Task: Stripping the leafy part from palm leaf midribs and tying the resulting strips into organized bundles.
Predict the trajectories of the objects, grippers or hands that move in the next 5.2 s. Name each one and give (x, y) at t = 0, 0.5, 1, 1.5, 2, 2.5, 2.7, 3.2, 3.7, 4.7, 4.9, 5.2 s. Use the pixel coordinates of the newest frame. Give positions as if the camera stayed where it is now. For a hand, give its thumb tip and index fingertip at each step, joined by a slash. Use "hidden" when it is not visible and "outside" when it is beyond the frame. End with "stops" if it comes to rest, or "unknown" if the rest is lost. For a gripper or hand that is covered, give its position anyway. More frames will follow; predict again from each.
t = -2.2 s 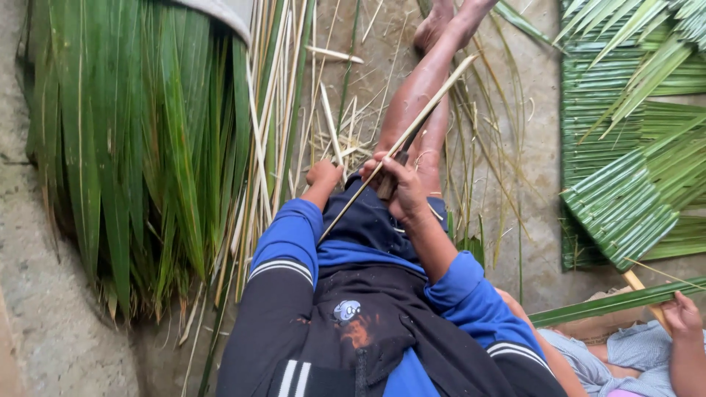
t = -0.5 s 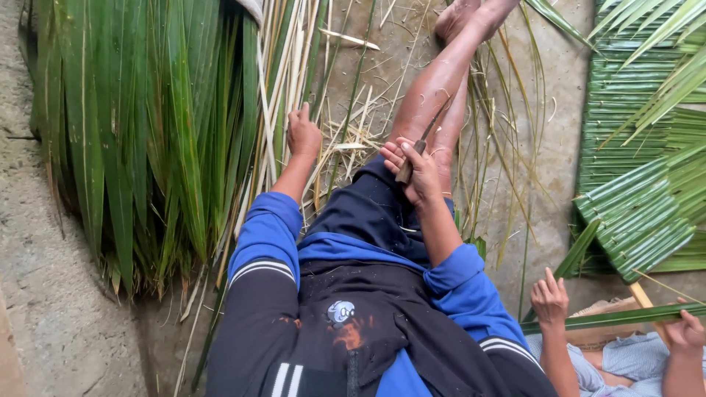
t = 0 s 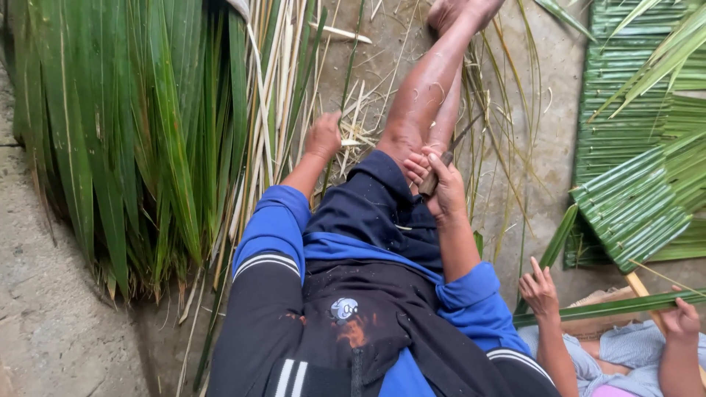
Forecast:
small knife with wooden handle: (445, 161) (442, 165) (438, 167) (429, 164) (410, 168) (401, 173) (400, 175) (408, 178) (407, 182) (446, 160) (448, 156) (413, 173)
long green palm midrib: (347, 79) (363, 52) (382, 28) (374, 32) (317, 147) (280, 207) hidden hidden hidden hidden hidden hidden
thin olive-tan palm midrib: hidden hidden hidden hidden hidden hidden hidden hidden hidden (370, 183) (370, 227) (368, 202)
left hand: (334, 126)/(336, 110) (341, 135)/(336, 133) (338, 138)/(334, 139) (324, 99)/(319, 100) (276, 232)/(273, 229) (230, 360)/(228, 361) (235, 339)/(235, 339) (270, 149)/(264, 141) (276, 156)/(271, 142) (369, 189)/(379, 197) (366, 221)/(376, 228) (378, 178)/(398, 171)
right hand: (433, 154)/(427, 147) (430, 161)/(427, 156) (428, 161)/(423, 157) (416, 163)/(412, 159) (397, 170)/(393, 165) (388, 174)/(384, 170) (385, 176)/(385, 169) (405, 179)/(404, 176) (409, 178)/(401, 182) (450, 150)/(442, 119) (447, 142)/(441, 121) (416, 158)/(407, 141)

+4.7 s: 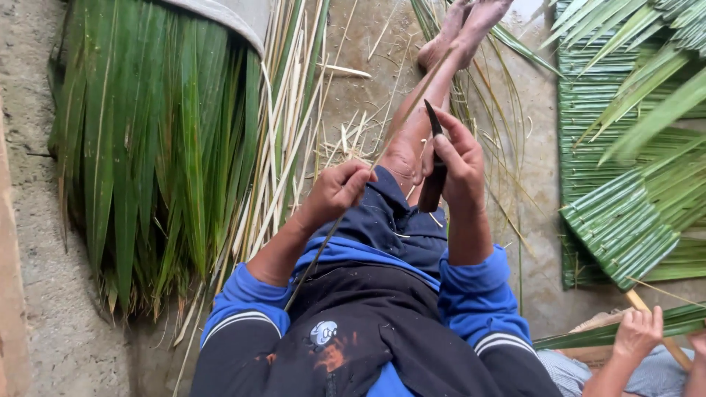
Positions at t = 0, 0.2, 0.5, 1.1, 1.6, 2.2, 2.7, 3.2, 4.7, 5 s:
small knife with wooden handle: (437, 149) (438, 144) (408, 161) (399, 181) (398, 174) (407, 179) (396, 181) (483, 123) (427, 178) (395, 181)
thin olive-tan palm midrib: (370, 168) (369, 207) (368, 186) (377, 158) (373, 158) (371, 161) (370, 161) (369, 187) (370, 164) (371, 162)
left hand: (369, 173)/(377, 181) (365, 203)/(374, 210) (377, 163)/(394, 158) (377, 159)/(386, 167) (371, 160)/(380, 160) (366, 166)/(377, 160) (367, 163)/(375, 161) (366, 194)/(374, 197) (364, 168)/(372, 175) (370, 165)/(375, 165)
right hand: (440, 139)/(433, 112) (438, 132)/(432, 113) (411, 147)/(403, 131) (391, 166)/(382, 138) (392, 152)/(386, 138) (401, 160)/(394, 142) (385, 167)/(375, 150) (480, 88)/(473, 69) (421, 146)/(413, 123) (382, 160)/(378, 162)

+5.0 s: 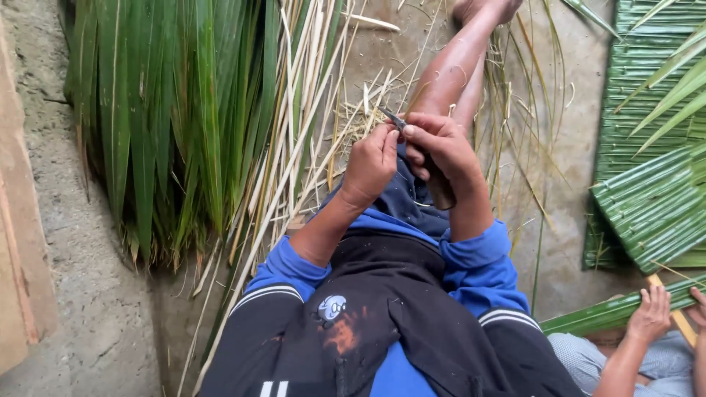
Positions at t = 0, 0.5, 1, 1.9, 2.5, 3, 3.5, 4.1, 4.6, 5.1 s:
small knife with wooden handle: (421, 151) (431, 146) (427, 154) (527, 107) (432, 154) (475, 136) (443, 153) (458, 150) (430, 159) (509, 114)
thin olive-tan palm midrib: (397, 129) (398, 129) (401, 130) (393, 148) (413, 128) (418, 134) (420, 130) (409, 130) (410, 133) (407, 146)
left hand: (396, 132)/(401, 132) (396, 138)/(402, 145) (398, 133)/(407, 141) (395, 155)/(401, 160) (411, 134)/(415, 124) (413, 145)/(416, 129) (418, 139)/(420, 124) (404, 134)/(412, 129) (403, 131)/(414, 135) (400, 151)/(407, 154)
right hand: (409, 127)/(404, 129) (426, 111)/(417, 107) (414, 133)/(406, 112) (528, 55)/(514, 44) (425, 135)/(415, 106) (472, 101)/(460, 89) (436, 126)/(424, 111) (462, 115)/(451, 86) (424, 137)/(410, 116) (507, 77)/(490, 62)

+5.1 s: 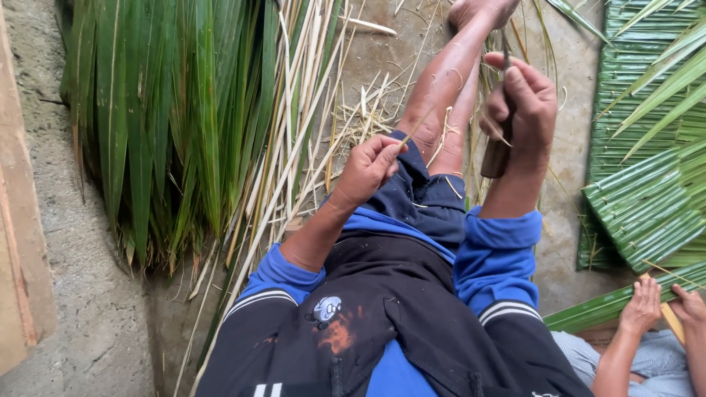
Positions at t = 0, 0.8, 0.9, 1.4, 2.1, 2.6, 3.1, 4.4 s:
small knife with wooden handle: (504, 110) (430, 149) (428, 150) (432, 155) (428, 146) (448, 149) (430, 152) (443, 152)
thin olive-tan palm midrib: (403, 143) (415, 120) (413, 120) (410, 124) (397, 126) (397, 128) (406, 125) (408, 132)
left hand: (396, 148)/(404, 151) (405, 132)/(411, 126) (405, 132)/(410, 125) (406, 130)/(410, 133) (394, 131)/(397, 132) (392, 132)/(398, 132) (405, 132)/(407, 130) (398, 131)/(408, 137)
right hand: (502, 73)/(485, 58) (425, 127)/(414, 106) (424, 127)/(416, 107) (420, 131)/(409, 111) (415, 119)/(405, 111) (440, 119)/(430, 96) (420, 127)/(410, 116) (432, 121)/(423, 107)

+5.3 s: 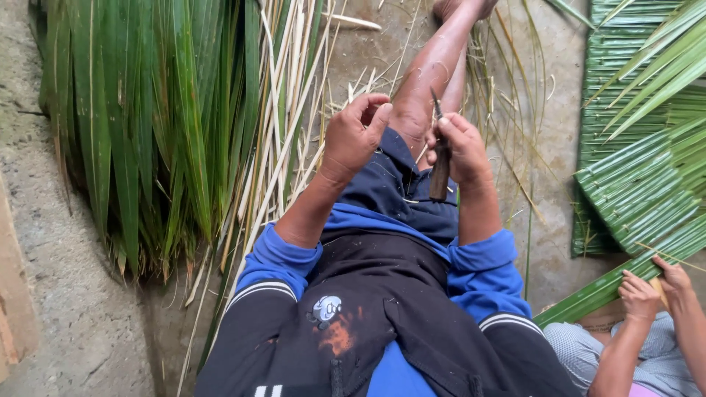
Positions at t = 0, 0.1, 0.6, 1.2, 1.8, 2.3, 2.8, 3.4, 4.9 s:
small knife with wooden handle: (442, 146) (430, 158) (382, 227) (465, 152) (427, 145) (431, 150) (409, 141) (408, 141) (425, 163)
thin olive-tan palm midrib: (390, 101) (402, 90) (398, 81) (412, 91) (405, 109) (409, 114) (384, 110) (374, 121) (404, 124)
left hand: (390, 107)/(389, 97) (397, 100)/(398, 93) (390, 96)/(395, 87) (404, 101)/(413, 91) (404, 110)/(408, 113) (408, 113)/(409, 117) (383, 112)/(383, 114) (371, 119)/(371, 121) (399, 128)/(400, 121)
right hand: (441, 120)/(436, 123) (428, 134)/(424, 138) (398, 233)/(391, 226) (465, 156)/(458, 149) (420, 125)/(413, 96) (424, 127)/(417, 103) (397, 116)/(392, 101) (391, 122)/(383, 87) (416, 150)/(418, 165)

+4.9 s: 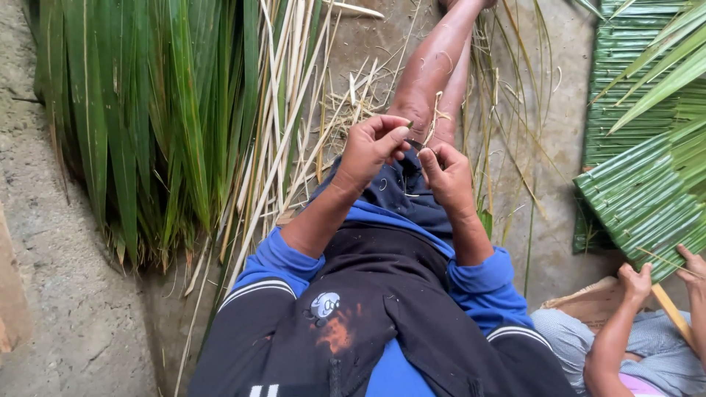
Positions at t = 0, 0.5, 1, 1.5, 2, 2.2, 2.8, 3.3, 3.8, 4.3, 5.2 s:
small knife with wooden handle: (430, 163) (433, 147) (432, 150) (498, 154) (438, 144) (411, 148) (417, 145) (517, 157) (430, 143) (411, 155) (434, 149)
thin olive-tan palm midrib: (409, 125) (412, 132) (414, 136) (406, 158) (392, 118) (392, 120) (394, 123) (379, 124) (393, 115) (395, 125) (384, 128)
left hand: (405, 128)/(406, 121) (411, 134)/(415, 128) (410, 140)/(413, 132) (402, 160)/(407, 154) (384, 120)/(393, 118) (389, 121)/(397, 122) (391, 126)/(394, 133) (378, 129)/(384, 128) (385, 118)/(393, 112) (396, 130)/(401, 128) (377, 137)/(387, 134)
right hand: (422, 151)/(423, 166) (414, 139)/(425, 152) (415, 141)/(427, 159) (520, 90)/(500, 123) (434, 134)/(430, 149) (407, 141)/(406, 154) (409, 137)/(410, 145) (533, 105)/(525, 117) (429, 129)/(419, 116) (403, 144)/(403, 105) (435, 118)/(424, 115)

